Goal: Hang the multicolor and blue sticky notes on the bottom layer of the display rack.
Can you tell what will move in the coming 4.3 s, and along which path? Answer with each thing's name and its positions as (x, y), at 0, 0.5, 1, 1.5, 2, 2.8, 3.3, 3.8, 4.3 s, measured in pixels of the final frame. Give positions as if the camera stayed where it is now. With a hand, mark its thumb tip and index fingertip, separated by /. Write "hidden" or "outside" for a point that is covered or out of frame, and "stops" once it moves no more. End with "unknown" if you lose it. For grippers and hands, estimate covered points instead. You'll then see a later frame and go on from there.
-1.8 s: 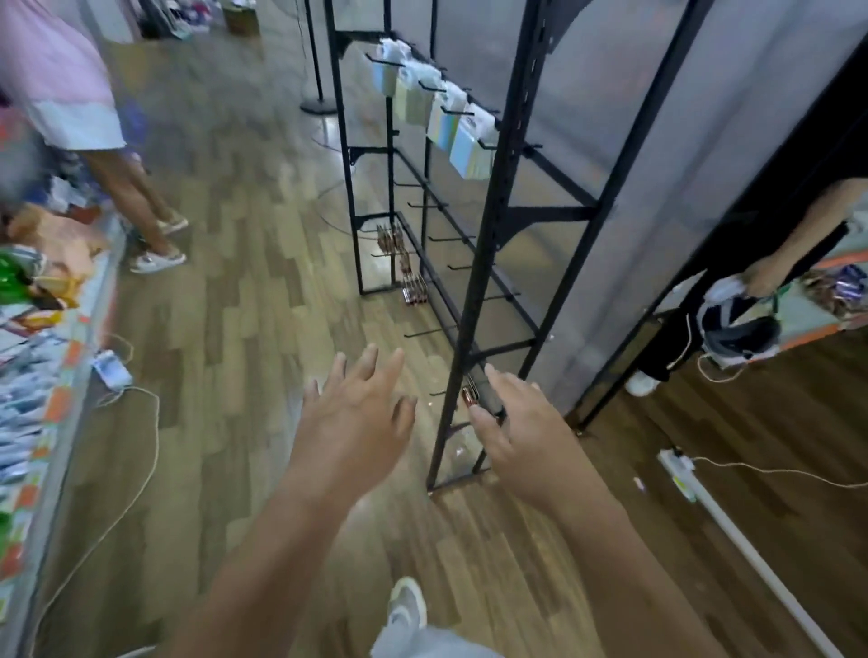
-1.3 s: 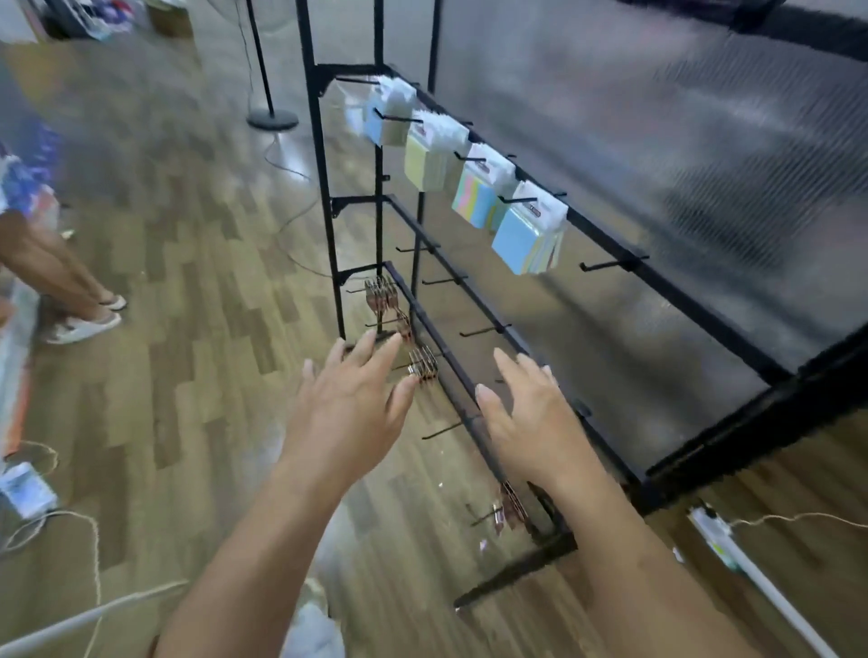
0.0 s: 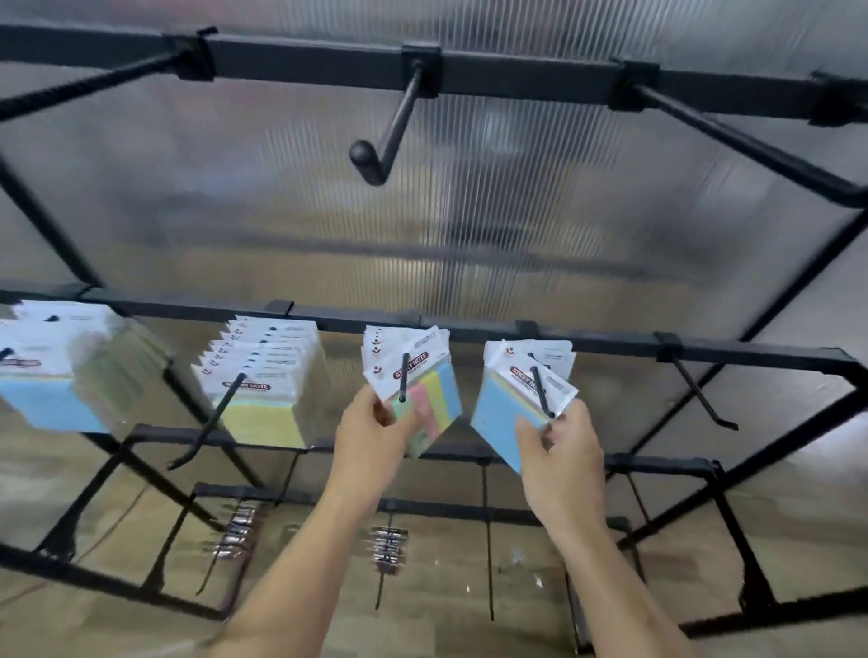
multicolor striped sticky note pack: (420, 393) (415, 457) (560, 565) outside outside outside outside outside outside
blue sticky note pack: (518, 411) (528, 489) outside outside outside outside outside outside outside
left hand: (434, 397)/(417, 397) (406, 474)/(419, 441) (556, 571)/(582, 556) outside outside outside outside outside outside
right hand: (524, 422)/(535, 414) (553, 490)/(561, 462) outside outside outside outside unknown

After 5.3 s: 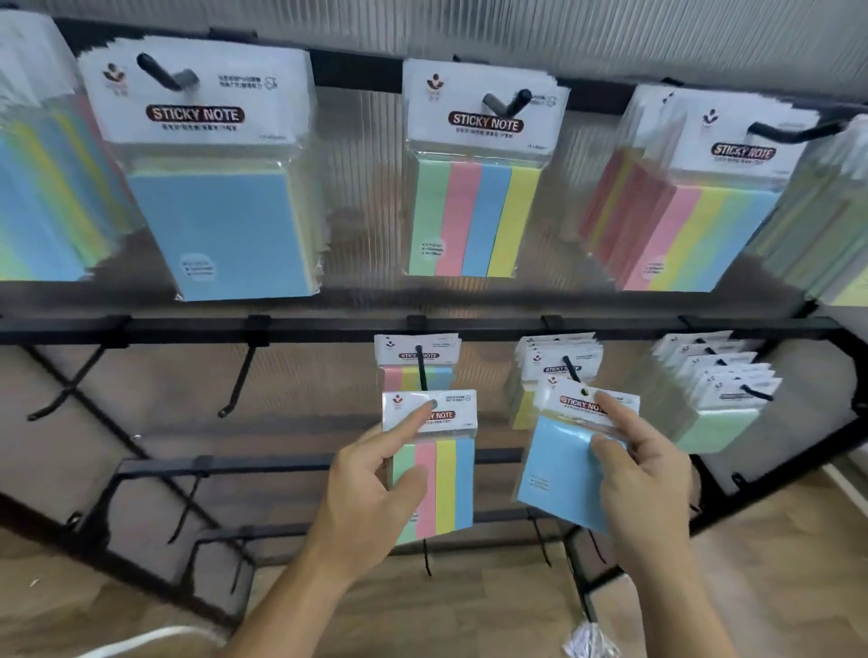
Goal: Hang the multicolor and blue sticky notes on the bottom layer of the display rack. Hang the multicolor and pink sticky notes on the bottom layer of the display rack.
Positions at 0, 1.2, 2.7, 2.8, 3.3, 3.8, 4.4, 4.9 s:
multicolor striped sticky note pack: (431, 465) (426, 379) hidden hidden hidden hidden hidden hidden
blue sticky note pack: (575, 456) (563, 395) hidden hidden hidden hidden hidden hidden
left hand: (419, 465)/(430, 398) (401, 395)/(398, 352) outside outside unknown
right hand: (595, 438)/(592, 390) (605, 385)/(587, 338) outside outside outside unknown

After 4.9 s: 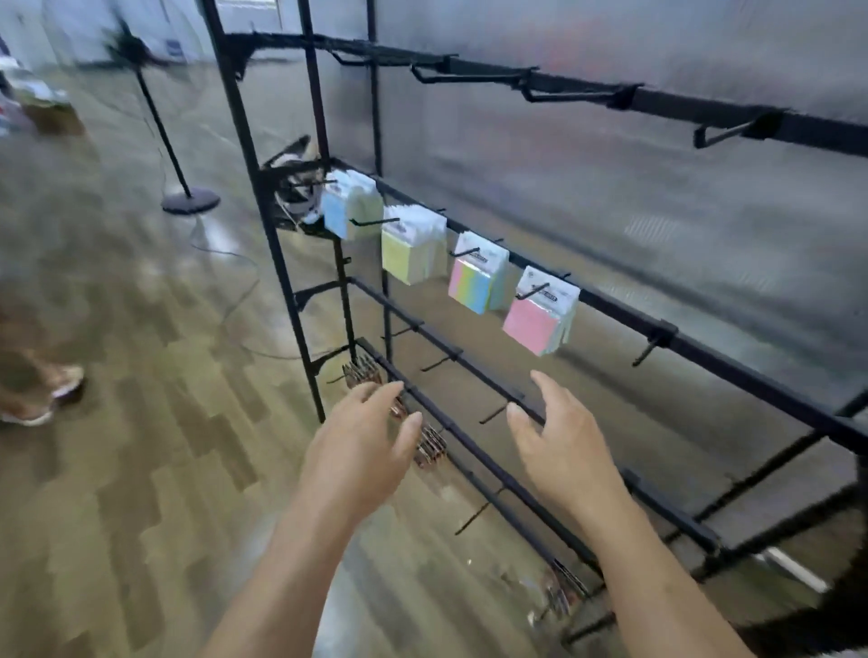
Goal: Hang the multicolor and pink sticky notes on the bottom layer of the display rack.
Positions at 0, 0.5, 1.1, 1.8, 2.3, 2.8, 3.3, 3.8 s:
multicolor striped sticky note pack: (473, 277) (473, 277) (478, 279) (431, 276) (457, 357) outside outside hidden
pink sticky note pack: (537, 315) (537, 315) (525, 304) (490, 320) (470, 445) outside hidden hidden
left hand: (415, 409)/(397, 375) (451, 286)/(453, 273) (465, 276)/(450, 268) (424, 246)/(432, 247) (444, 338)/(450, 326) outside outside unknown
right hand: (511, 402)/(529, 365) (526, 325)/(565, 319) (521, 321)/(507, 322) (487, 315)/(479, 314) (474, 458)/(484, 431) outside unknown

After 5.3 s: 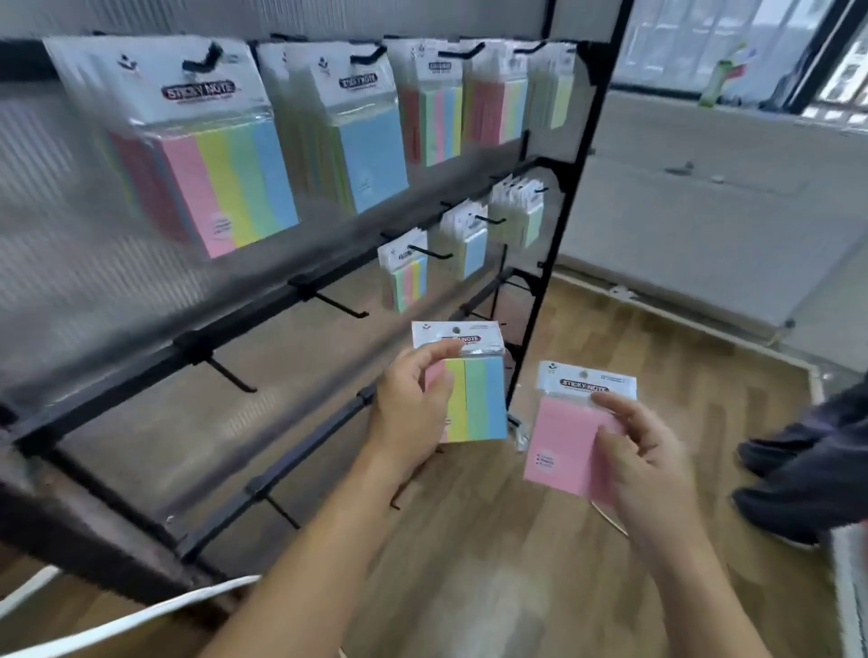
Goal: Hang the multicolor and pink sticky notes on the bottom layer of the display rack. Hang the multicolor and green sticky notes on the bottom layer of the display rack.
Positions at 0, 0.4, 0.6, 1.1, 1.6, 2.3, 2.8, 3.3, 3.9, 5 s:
multicolor striped sticky note pack: (461, 383) (483, 292) (474, 275) (485, 256) (504, 244) (486, 255) (450, 251) (465, 233) hidden hidden
pink sticky note pack: (578, 431) (552, 303) (523, 271) (499, 253) (518, 238) (519, 245) (487, 236) (521, 205) hidden hidden
left hand: (446, 373)/(470, 346) (462, 291)/(460, 262) (454, 279)/(453, 246) (459, 275)/(456, 243) (472, 273)/(463, 245) (451, 285)/(444, 253) (429, 285)/(407, 251) (447, 291)/(411, 275) (392, 629)/outside unknown
right hand: (601, 426)/(588, 398) (566, 296)/(548, 273) (530, 264)/(516, 242) (496, 244)/(484, 228) (515, 231)/(502, 213) (515, 240)/(500, 222) (497, 239)/(472, 226) (483, 231)/(460, 213) (390, 518)/(324, 513) unknown

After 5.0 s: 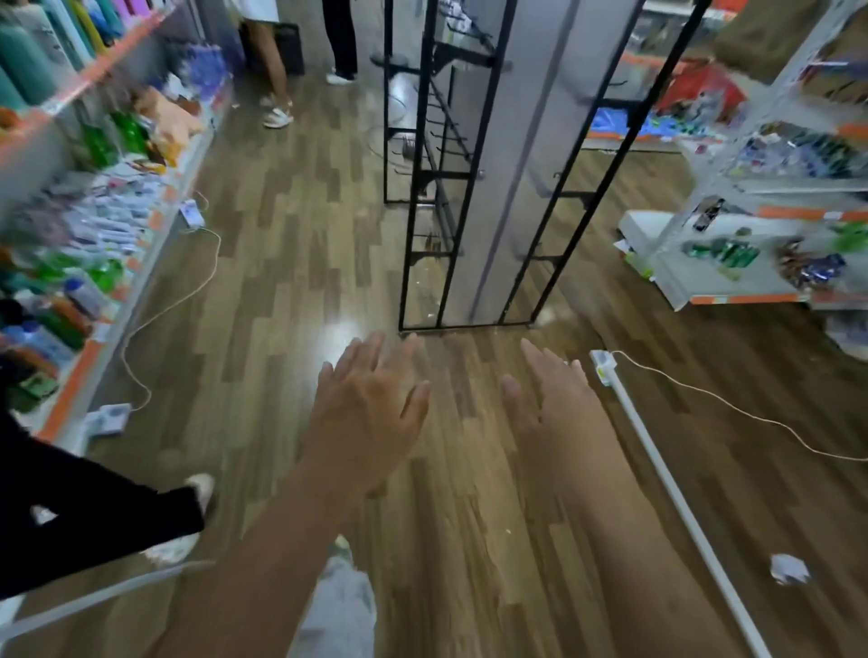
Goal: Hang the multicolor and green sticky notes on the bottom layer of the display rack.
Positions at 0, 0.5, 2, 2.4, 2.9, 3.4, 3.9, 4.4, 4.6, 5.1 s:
multicolor striped sticky note pack: hidden hidden (448, 27) (448, 27) (433, 20) (412, 6) (403, 28) (382, 84) (391, 108) (470, 190)
green sticky note pack: hidden hidden (462, 47) (462, 47) (450, 43) (419, 15) (388, 35) (352, 88) (349, 115) (406, 199)
left hand: (423, 383)/(409, 334) (359, 144)/(358, 121) (414, 19)/(423, 18) (443, 26)/(446, 30) (433, 20)/(435, 18) (411, 4)/(413, 5) (406, 26)/(406, 24) (385, 82)/(388, 81) (394, 105)/(397, 104) (473, 185)/(479, 185)
right hand: (509, 373)/(525, 335) (416, 142)/(438, 131) (433, 30)/(455, 34) (449, 43)/(461, 42) (442, 37)/(445, 38) (414, 11)/(412, 7) (382, 32)/(386, 23) (347, 87)/(352, 75) (344, 115)/(348, 104) (397, 201)/(402, 188)

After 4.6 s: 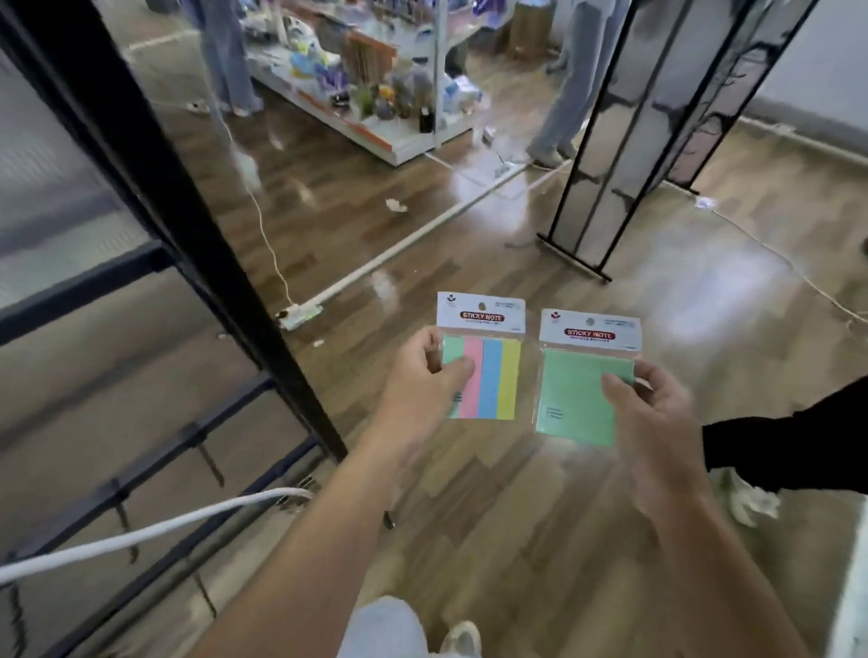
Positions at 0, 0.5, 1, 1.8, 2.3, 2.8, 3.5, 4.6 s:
multicolor striped sticky note pack: (480, 357) (590, 167) (707, 85) outside outside outside outside outside
green sticky note pack: (586, 379) (668, 187) (777, 97) outside outside outside outside outside
left hand: (463, 361)/(468, 347) (581, 167)/(583, 159) (709, 81)/(707, 63) outside outside outside outside outside
right hand: (605, 374)/(600, 362) (686, 185)/(688, 171) (792, 93)/(799, 82) outside outside outside outside outside

